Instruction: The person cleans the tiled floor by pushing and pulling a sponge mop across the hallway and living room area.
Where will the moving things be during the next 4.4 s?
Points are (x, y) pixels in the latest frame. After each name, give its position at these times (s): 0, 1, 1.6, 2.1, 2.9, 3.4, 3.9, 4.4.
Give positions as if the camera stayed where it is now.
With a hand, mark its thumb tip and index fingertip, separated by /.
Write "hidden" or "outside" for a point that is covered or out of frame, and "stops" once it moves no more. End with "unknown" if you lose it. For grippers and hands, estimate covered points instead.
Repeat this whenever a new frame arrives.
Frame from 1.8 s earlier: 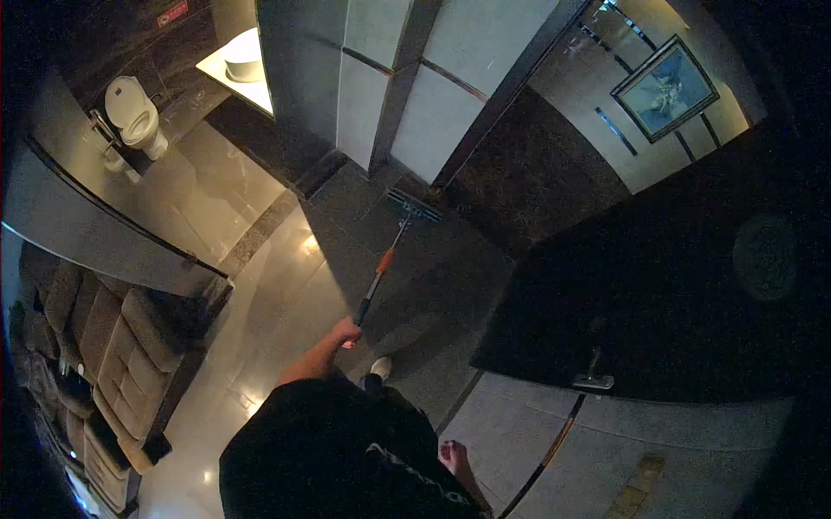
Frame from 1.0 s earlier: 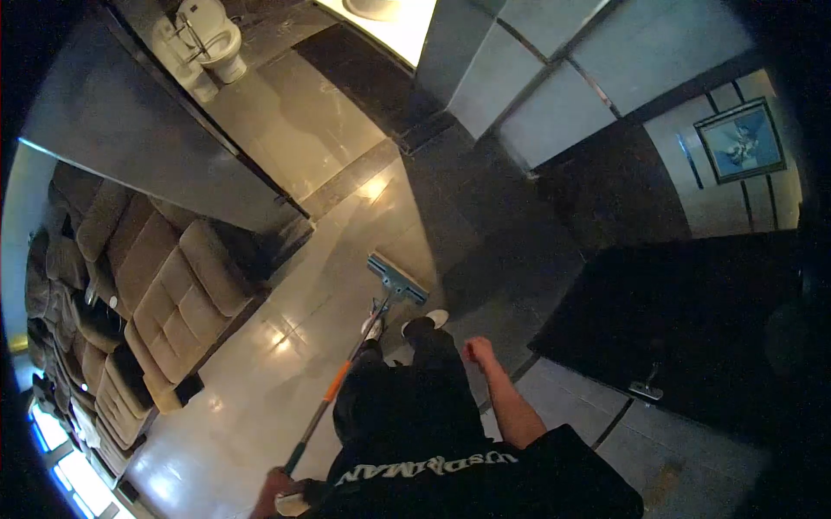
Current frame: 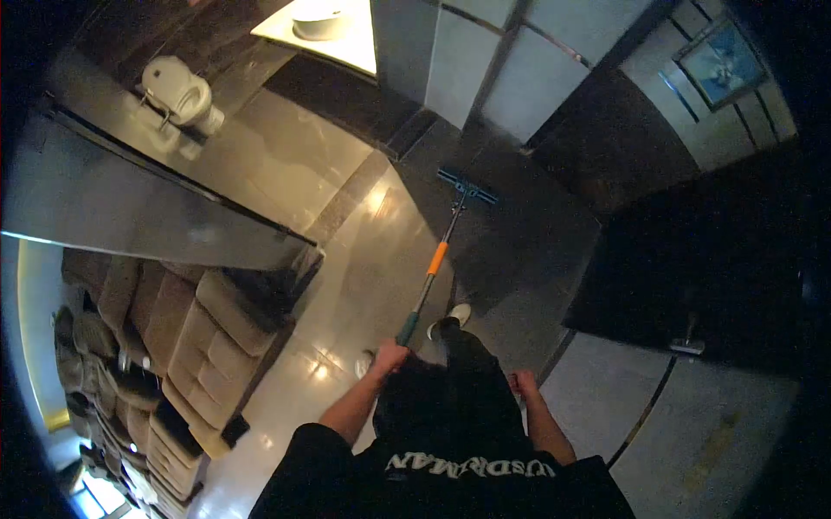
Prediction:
teal sponge mop with orange handle: (439, 257) (299, 411) (279, 404) (301, 267) (359, 199) (305, 294) (340, 240) (375, 153)
left hand: (404, 352)/(398, 357) (262, 490)/(257, 483) (256, 472)/(257, 465) (278, 333)/(281, 332) (312, 269)/(315, 267) (261, 369)/(258, 370) (286, 323)/(285, 323) (321, 211)/(318, 215)
right hand: (512, 371)/(509, 376) (408, 445)/(406, 446) (414, 480)/(411, 482) (401, 408)/(400, 408) (357, 456)/(350, 450) (357, 491)/(360, 485) (373, 447)/(371, 446) (393, 399)/(390, 397)

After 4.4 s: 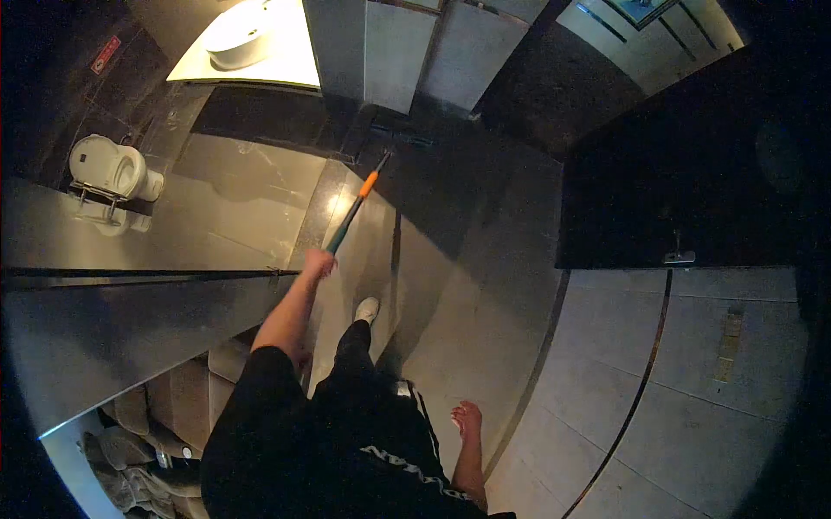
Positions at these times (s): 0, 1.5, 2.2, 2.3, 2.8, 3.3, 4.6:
teal sponge mop with orange handle: (369, 183) (449, 215) (449, 179) (442, 192) (402, 300) (374, 379) (443, 306)
left hand: (334, 260)/(332, 266) (419, 290)/(415, 294) (419, 253)/(417, 257) (409, 268)/(408, 273) (358, 385)/(357, 390) (338, 468)/(337, 471) (437, 361)/(432, 365)
right hand: (465, 404)/(461, 403) (471, 443)/(466, 441) (477, 413)/(472, 414) (477, 417)/(471, 417) (468, 449)/(466, 448) (465, 454)/(461, 453) (472, 451)/(468, 450)

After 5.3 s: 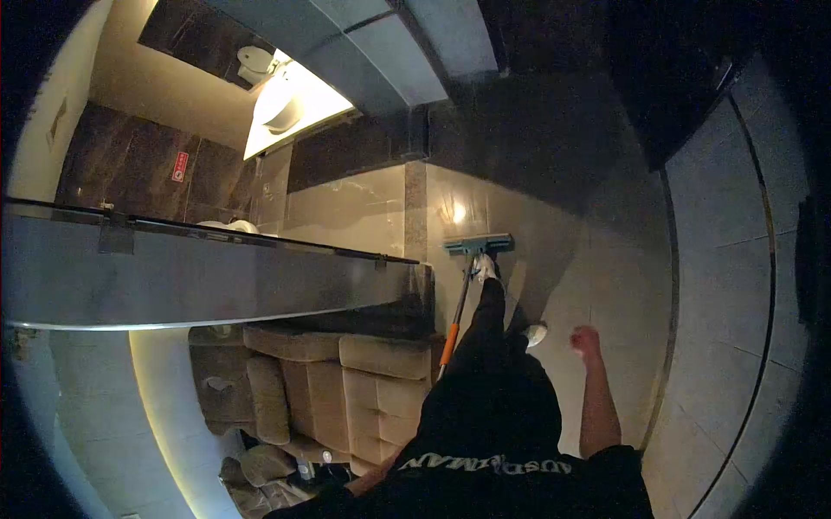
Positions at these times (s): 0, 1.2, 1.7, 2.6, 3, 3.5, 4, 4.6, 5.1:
teal sponge mop with orange handle: (453, 332) (396, 242) (420, 319) (396, 238) (415, 313) (428, 400) (428, 412) (437, 440) (440, 382)
left hand: (419, 445)/(419, 447) (391, 316)/(391, 328) (408, 422)/(410, 429) (405, 325)/(401, 322) (415, 403)/(413, 398) (409, 485)/(408, 479) (412, 463)/(412, 464) (450, 488)/(447, 487) (449, 431)/(445, 433)
right hand: (581, 330)/(578, 334) (565, 372)/(563, 370) (553, 283)/(552, 289) (545, 349)/(543, 350) (532, 393)/(531, 395) (556, 458)/(556, 458) (530, 489)/(527, 488) outside (540, 516)/(537, 516)

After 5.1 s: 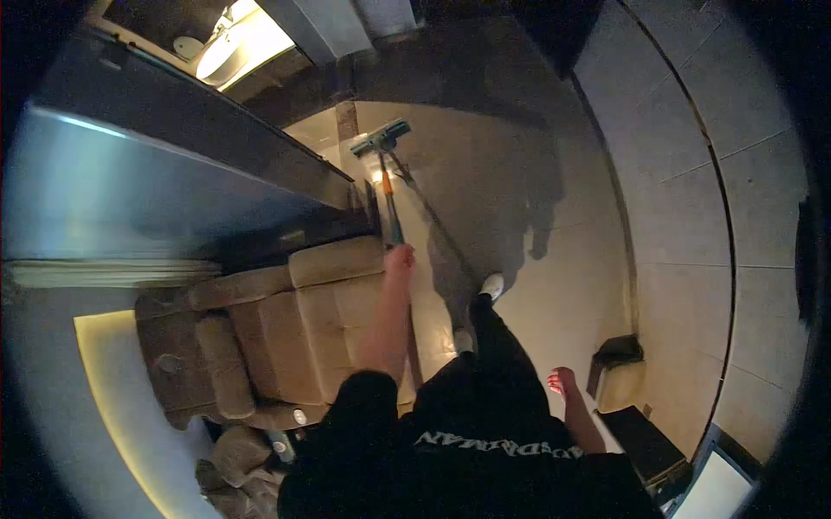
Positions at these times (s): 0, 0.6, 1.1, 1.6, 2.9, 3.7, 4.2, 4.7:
teal sponge mop with orange handle: (387, 184) (396, 160) (400, 156) (333, 135) (318, 124) (318, 171) (338, 172) (408, 221)
left hand: (411, 250)/(407, 252) (444, 214)/(442, 218) (479, 202)/(476, 204) (363, 190)/(363, 192) (334, 170)/(332, 176) (320, 225)/(322, 222) (304, 220)/(303, 211) (384, 333)/(374, 307)
right hand: (555, 369)/(551, 373) (604, 191)/(591, 183) (541, 303)/(537, 306) (519, 191)/(515, 194) (497, 289)/(493, 292) (502, 244)/(500, 250) (552, 308)/(549, 310) (540, 332)/(538, 332)

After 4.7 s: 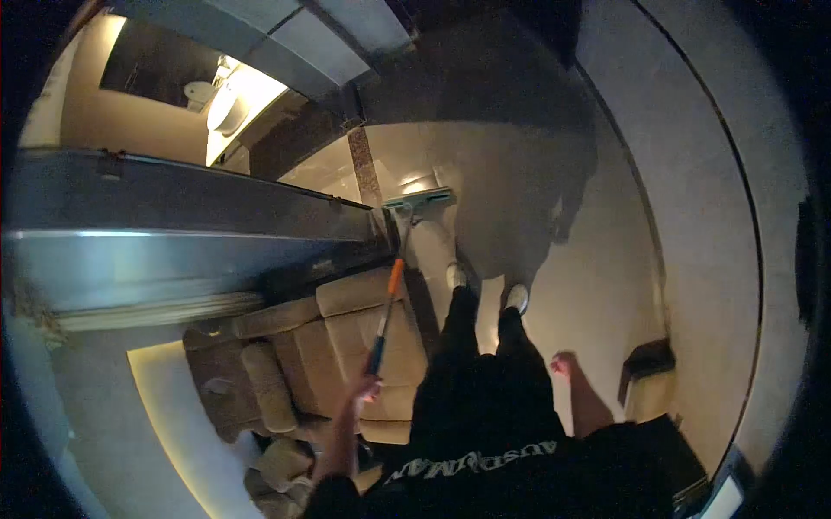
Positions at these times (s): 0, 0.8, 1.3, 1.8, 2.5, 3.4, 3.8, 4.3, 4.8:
teal sponge mop with orange handle: (395, 276) (422, 330) (410, 267) (462, 371) (486, 429) (486, 414) stops
left hand: (379, 380)/(372, 357) (406, 420)/(416, 420) (422, 317)/(425, 324) (460, 444)/(461, 448) (461, 499)/(460, 498) (468, 470)/(463, 472) (475, 469)/(471, 472) stops
right hand: (554, 357)/(552, 357) (548, 416)/(544, 422) (556, 481)/(552, 484) (575, 455)/(571, 456) (590, 445)/(586, 447) (617, 410)/(610, 411) (594, 433)/(591, 437) (639, 415)/(636, 413) (602, 437)/(598, 440)

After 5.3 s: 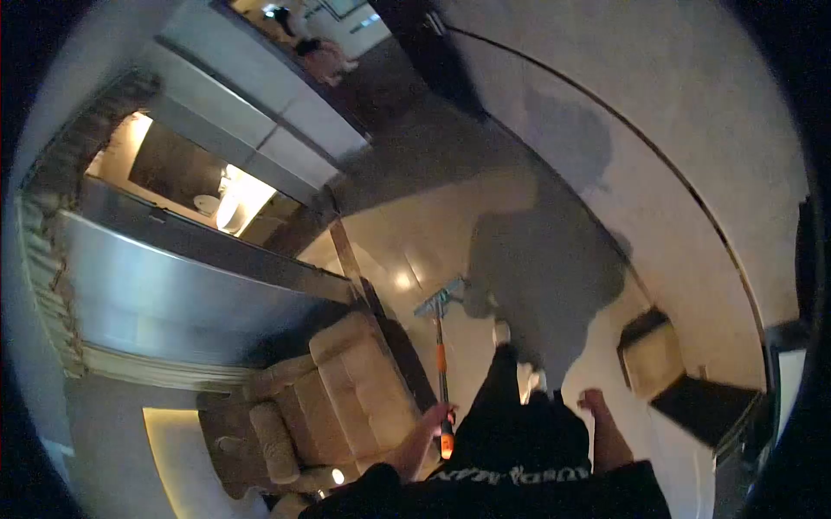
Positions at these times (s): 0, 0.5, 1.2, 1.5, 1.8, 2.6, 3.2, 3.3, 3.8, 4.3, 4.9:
teal sponge mop with orange handle: (440, 358) (491, 359) (500, 338) (480, 306) (474, 270) (496, 333) (503, 357) (479, 330) (387, 266) (476, 329) (441, 308)
left hand: (453, 405)/(449, 409) (521, 400)/(518, 402) (532, 396)/(531, 400) (514, 350)/(513, 356) (473, 254)/(476, 264) (452, 426)/(449, 428) (424, 426)/(423, 428) (409, 441)/(409, 444) (376, 400)/(380, 402) (414, 415)/(417, 417) (398, 404)/(398, 405)
right hand: (582, 390)/(579, 394) (572, 406)/(569, 410) (535, 422)/(539, 409) (509, 380)/(510, 364) (510, 303)/(513, 300) (546, 405)/(550, 404) (560, 431)/(562, 425) (535, 399)/(539, 395) (416, 311)/(420, 314) (542, 394)/(543, 389) (509, 359)/(510, 359)

